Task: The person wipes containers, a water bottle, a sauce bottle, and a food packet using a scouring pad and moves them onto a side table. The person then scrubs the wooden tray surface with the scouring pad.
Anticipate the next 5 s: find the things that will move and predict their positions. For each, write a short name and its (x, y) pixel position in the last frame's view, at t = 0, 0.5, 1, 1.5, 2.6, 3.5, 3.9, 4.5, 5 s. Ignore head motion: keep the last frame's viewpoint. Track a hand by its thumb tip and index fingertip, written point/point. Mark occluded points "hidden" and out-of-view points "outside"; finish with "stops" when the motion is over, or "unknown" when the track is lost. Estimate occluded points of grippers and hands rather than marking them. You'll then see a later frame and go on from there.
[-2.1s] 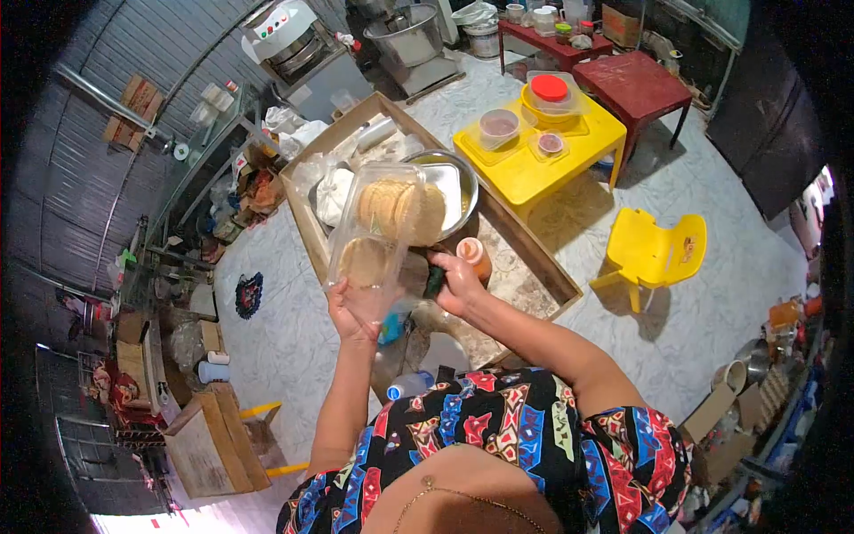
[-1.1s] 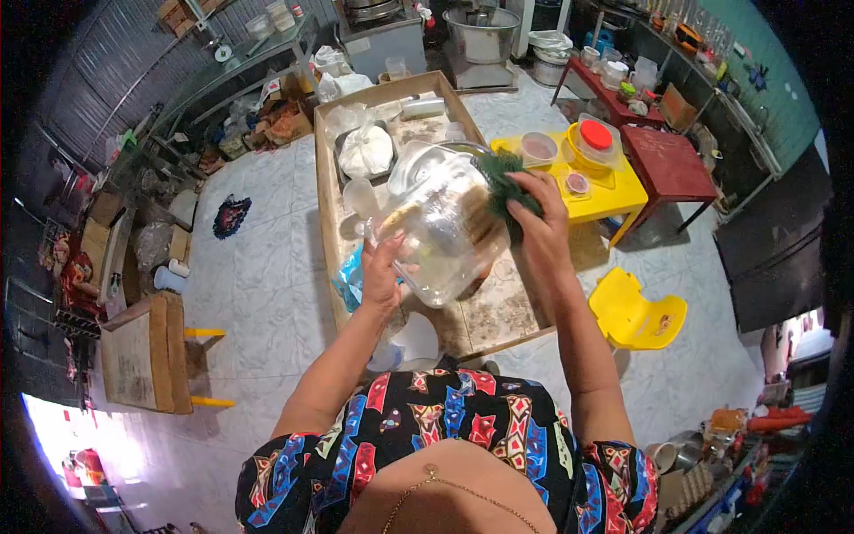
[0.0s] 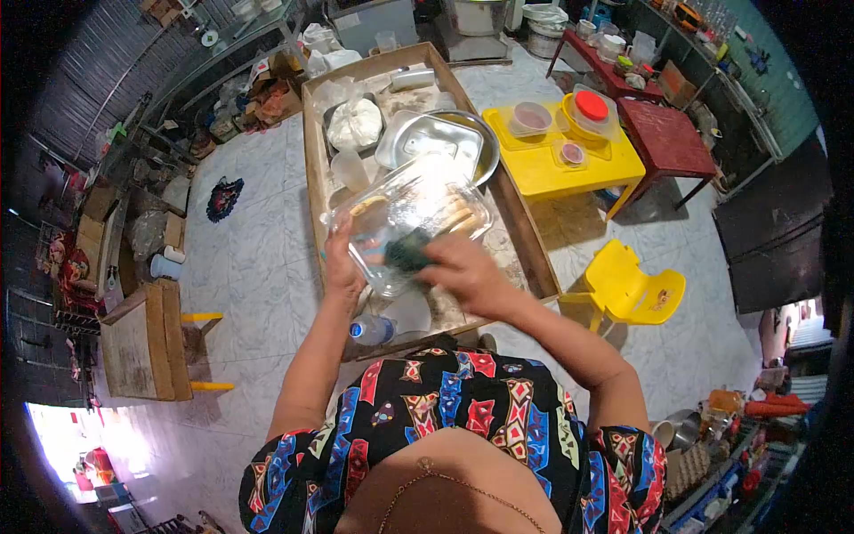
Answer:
clear plastic box of round cakes: (411, 224) (438, 232) (455, 200) (513, 226) (591, 185) (556, 161) stops
dark green scouring pad: (408, 251) (511, 165) (585, 231) (598, 273) (602, 220) (573, 188) (592, 199) (602, 248) (355, 347)
water bottle with blue label: (372, 330) (372, 330) (372, 330) (372, 330) (372, 330) (372, 330) (398, 352) (385, 352) (360, 325)
left hand: (347, 218)/(361, 208) (371, 220)/(403, 212) (431, 205)/(450, 198) (491, 193)/(497, 190) (357, 360)/(348, 354) (443, 388)/(407, 383) (431, 349)/(391, 350) (406, 352)/(364, 348) (393, 356)/(366, 334)
right hand: (450, 275)/(430, 266) (501, 167)/(491, 156) (600, 205)/(581, 206) (596, 240)/(576, 232) (611, 197)/(608, 196) (577, 172)/(568, 174) (599, 183)/(590, 183) (618, 226)/(600, 218) (371, 366)/(361, 330)

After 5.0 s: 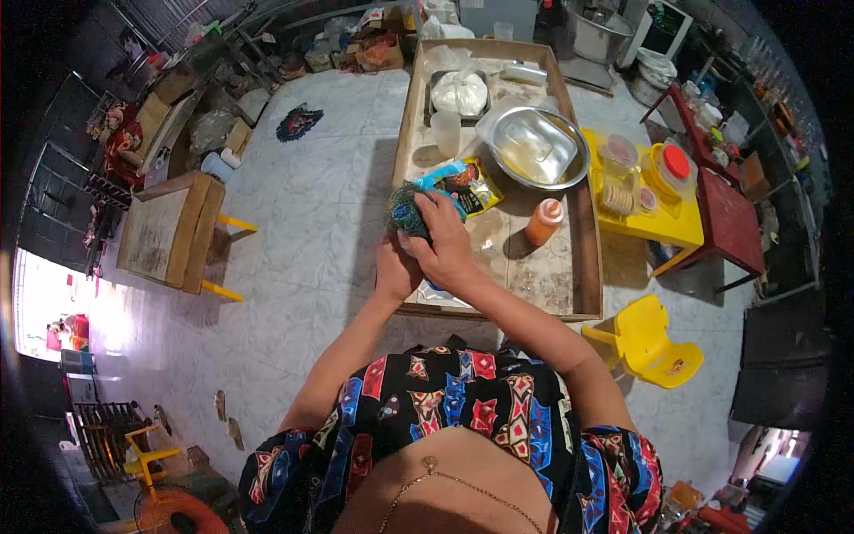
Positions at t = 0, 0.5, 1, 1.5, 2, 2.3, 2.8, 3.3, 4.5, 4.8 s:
dark green scouring pad: (407, 211) (428, 235) (435, 281) (431, 282) (445, 282) (445, 274) (401, 184) (401, 192) (450, 225) (451, 224)
water bottle with blue label: (406, 227) (417, 258) (394, 229) (394, 232) (407, 219) (411, 217) (426, 234) (421, 240) (450, 258) (471, 266)
left hand: (432, 243)/(416, 218) (421, 276)/(410, 228) (392, 237)/(371, 199) (415, 242)/(364, 208) (410, 241)/(376, 195) (427, 258)/(411, 209) (447, 269)/(407, 221) (431, 283)/(398, 235) (452, 296)/(428, 254) (468, 305)/(434, 254)
right hand: (413, 234)/(420, 198) (432, 223)/(419, 220) (436, 243)/(420, 237) (446, 240)/(427, 257) (452, 235)/(422, 240) (449, 232)/(425, 234) (401, 205)/(411, 161) (415, 218)/(415, 189) (439, 256)/(443, 234) (438, 250)/(450, 224)

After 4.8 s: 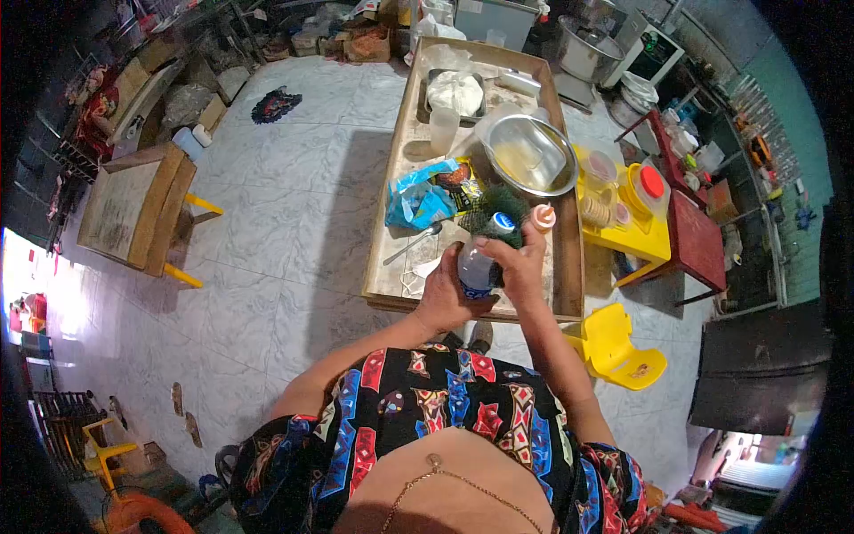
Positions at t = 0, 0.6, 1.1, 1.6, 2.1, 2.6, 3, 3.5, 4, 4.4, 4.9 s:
dark green scouring pad: (496, 214) (505, 238) (509, 249) (501, 246) (574, 233) (632, 233) (690, 196) (682, 184) (657, 188) (650, 186) (660, 202)
water bottle with blue label: (482, 260) (456, 226) (438, 239) (422, 251) (477, 252) (536, 271) (620, 236) (653, 213) (630, 215) stops
left hand: (493, 297)/(462, 244) (434, 248)/(467, 250) (436, 238)/(469, 241) (461, 244)/(492, 259) (481, 229)/(495, 237) (549, 233)/(554, 240) (612, 228)/(609, 231) (480, 273)/(481, 280) (458, 299)/(456, 303) (461, 295)/(462, 300) (430, 378)/(435, 380)
right hand: (483, 238)/(493, 214) (459, 259)/(498, 215) (484, 275)/(504, 231) (492, 296)/(481, 234) (541, 252)/(565, 215) (626, 248)/(640, 232) (689, 207)/(691, 197) (681, 192)/(686, 188) (656, 194)/(661, 194) (649, 191)/(654, 191) (659, 196)/(662, 202)

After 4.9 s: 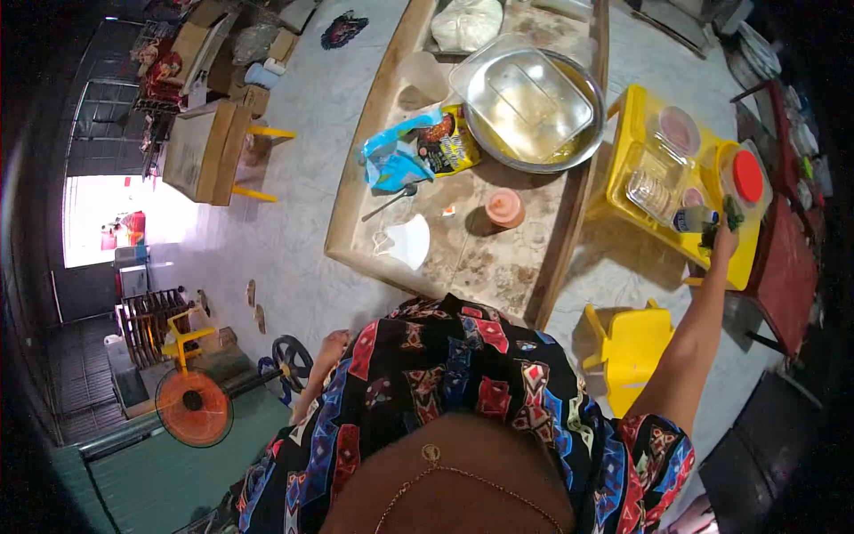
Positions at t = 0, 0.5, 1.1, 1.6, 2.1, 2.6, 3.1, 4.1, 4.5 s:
dark green scouring pad: (726, 220) (698, 285) (500, 424) (453, 374) (339, 269) (359, 294) (310, 287) (301, 297) (347, 310)
metal spoon: (390, 202) (390, 202) (392, 197) (395, 199) (378, 261) (376, 269) (359, 262) (326, 248) (346, 238)
left hand: (349, 340)/(356, 342) (318, 264)/(318, 263) (358, 215)/(358, 205) (351, 221)/(353, 214) (317, 282)/(326, 279) (309, 302)/(314, 299) (311, 299)/(317, 302) (281, 267)/(295, 265) (294, 233)/(304, 241)
right hand: (724, 212)/(731, 220) (699, 278)/(708, 288) (492, 425)/(505, 427) (451, 373)/(467, 371) (333, 275)/(345, 259) (357, 282)/(362, 274) (306, 274)/(309, 272) (288, 299)/(303, 295) (332, 317)/(345, 317)

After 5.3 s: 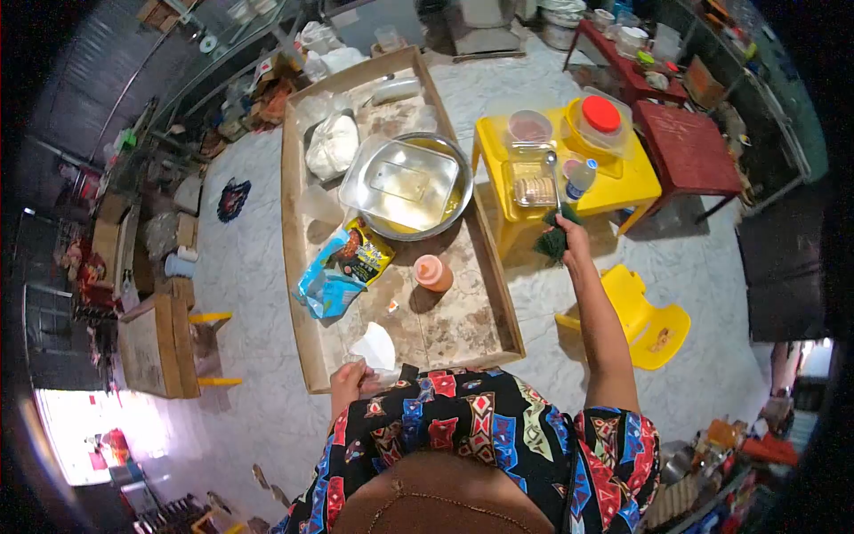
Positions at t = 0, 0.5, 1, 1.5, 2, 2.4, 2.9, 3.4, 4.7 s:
dark green scouring pad: (556, 235) (533, 212) (548, 220) (568, 252) (591, 351) (493, 324) (367, 333) (328, 349) (331, 346)
metal spoon: (555, 183) (538, 172) (531, 180) stops
orange sauce squeeze bottle: (432, 274) (432, 274) (432, 274) (432, 274) (432, 274) (424, 293) (392, 335) (371, 304) (366, 306)
left hand: (360, 363)/(368, 371) (345, 413)/(355, 419) (360, 419)/(369, 423) (423, 341)/(394, 311) (448, 291)/(416, 266) (422, 324)/(401, 289) (366, 390)/(362, 340) (354, 352)/(333, 329) (330, 361)/(322, 313)
right hand: (556, 214)/(554, 218) (534, 190)/(533, 195) (529, 188)/(547, 199) (566, 217)/(575, 233) (618, 332)/(598, 329) (504, 307)/(503, 288) (358, 323)/(352, 316) (330, 374)/(327, 345) (329, 339)/(325, 316)

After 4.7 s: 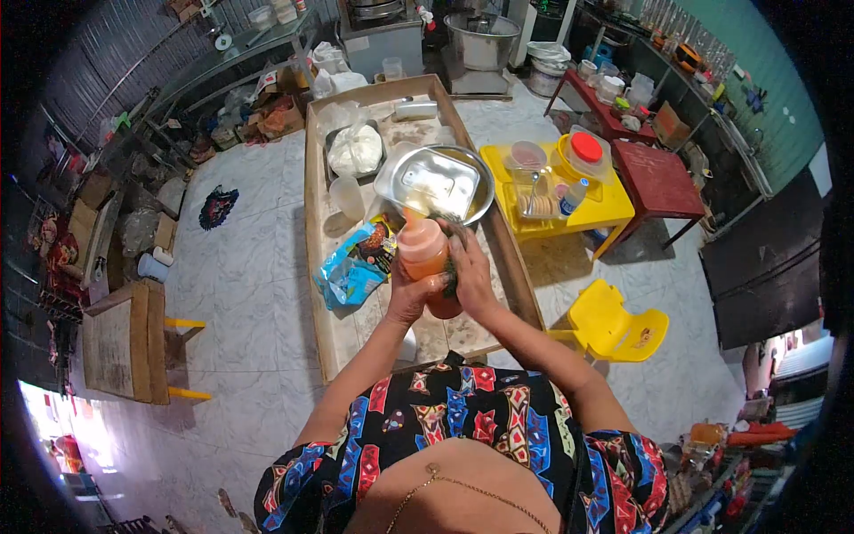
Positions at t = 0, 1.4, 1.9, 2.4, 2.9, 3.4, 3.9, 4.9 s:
dark green scouring pad: (450, 254) (466, 279) (450, 212) (434, 232) (449, 243) (449, 250) (457, 241) (468, 279)
orange sauce squeeze bottle: (427, 264) (432, 256) (444, 262) (407, 251) (440, 280) (396, 242) (420, 255) (426, 254)
left hand: (437, 278)/(421, 238) (452, 275)/(433, 232) (467, 289)/(437, 240) (428, 258)/(405, 232) (458, 300)/(437, 249) (418, 256)/(393, 223) (443, 269)/(423, 232) (456, 278)/(426, 232)
right hand: (455, 241)/(444, 226) (465, 249)/(444, 249) (462, 214)/(451, 200) (426, 282)/(428, 245) (455, 242)/(441, 232) (441, 277)/(448, 247) (452, 268)/(457, 235) (471, 257)/(458, 254)

